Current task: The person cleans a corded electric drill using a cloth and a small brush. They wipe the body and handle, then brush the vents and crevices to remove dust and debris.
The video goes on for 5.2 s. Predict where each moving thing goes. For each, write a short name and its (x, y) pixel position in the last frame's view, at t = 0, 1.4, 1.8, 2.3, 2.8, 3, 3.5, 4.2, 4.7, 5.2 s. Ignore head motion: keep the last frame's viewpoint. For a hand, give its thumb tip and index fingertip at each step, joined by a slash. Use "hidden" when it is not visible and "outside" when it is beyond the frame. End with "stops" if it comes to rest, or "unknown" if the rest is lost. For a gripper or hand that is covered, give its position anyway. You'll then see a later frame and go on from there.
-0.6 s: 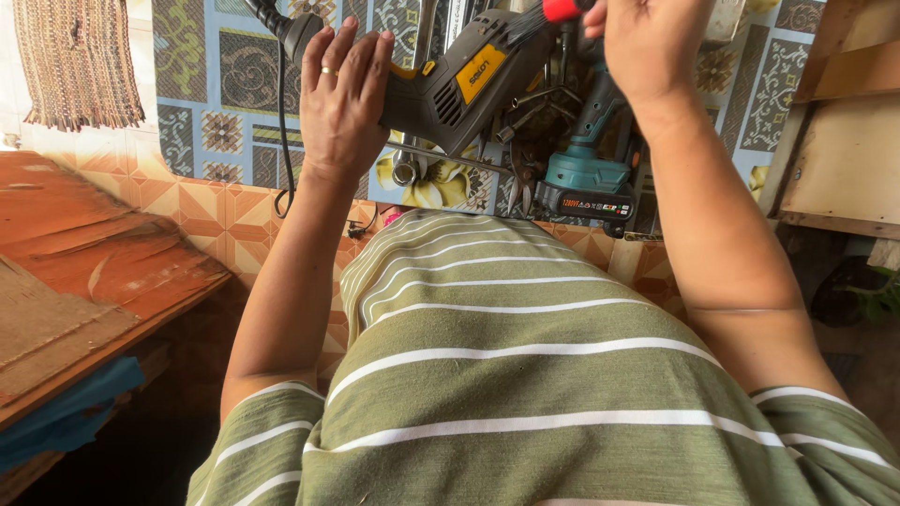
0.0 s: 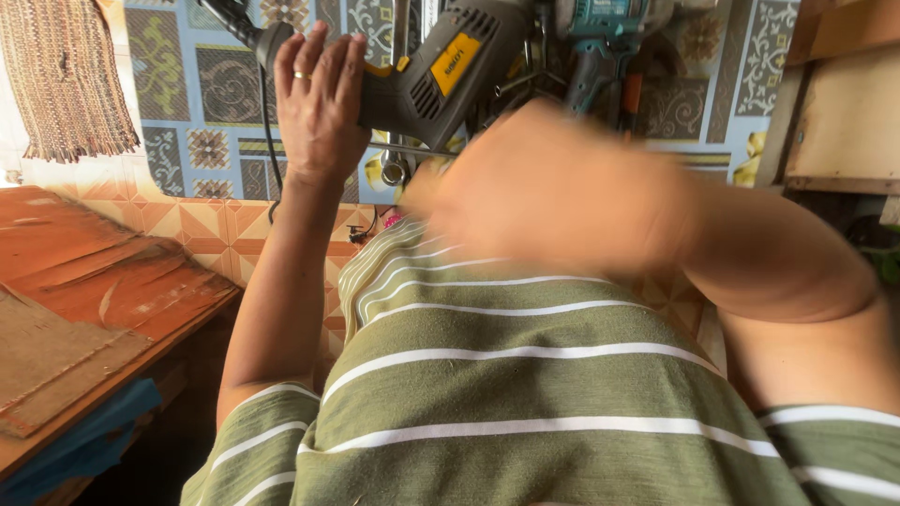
gray and yellow corded drill: (433, 80) (451, 88) (449, 94) (449, 93) (445, 91) (443, 95) (441, 100) (435, 127) (453, 94) (447, 25)
gray brush with red collar: hidden (644, 20) (619, 51) (643, 43) (595, 66) (527, 28) (427, 35) (462, 63) (655, 15) (731, 14)
left hand: (342, 89)/(355, 36) (362, 100)/(373, 50) (362, 98)/(375, 53) (362, 98)/(377, 55) (361, 99)/(351, 26) (360, 101)/(332, 31) (367, 90)/(312, 37) (372, 89)/(312, 34) (385, 88)/(399, 57) (407, 114)/(406, 92)
right hand: (464, 218)/(479, 196) (586, 9)/(574, 12) (587, 41)/(579, 39) (614, 30)/(610, 22) (551, 47)/(549, 44) (477, 25)/(472, 35) (438, 13)/(444, 38) (439, 63)/(432, 74) outside outside

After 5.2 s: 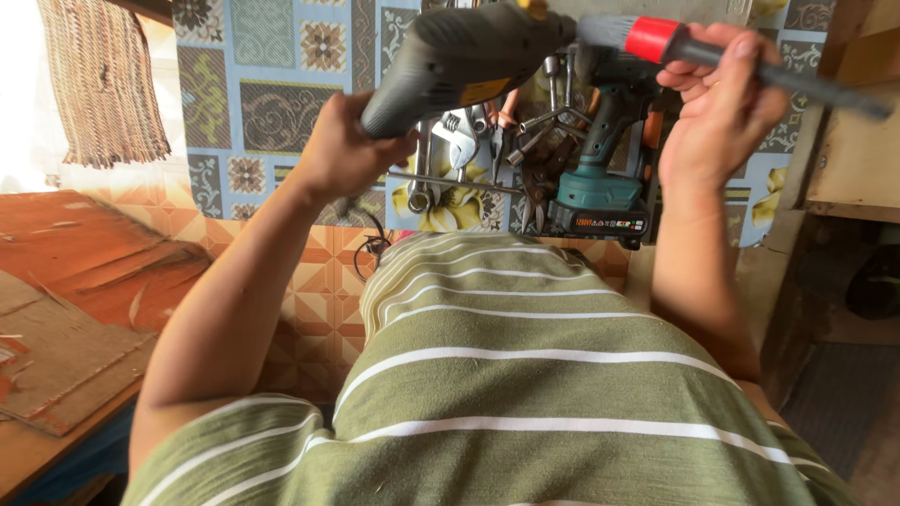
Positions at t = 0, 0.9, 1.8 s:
gray and yellow corded drill: (450, 59) (403, 107) (392, 107)
gray brush with red collar: (720, 58) (620, 34) (552, 91)
left hand: (410, 141)/(410, 120) (407, 162)/(405, 143) (399, 159)/(413, 143)
right hand: (743, 43)/(717, 35) (563, 30)/(580, 21) (518, 79)/(529, 76)

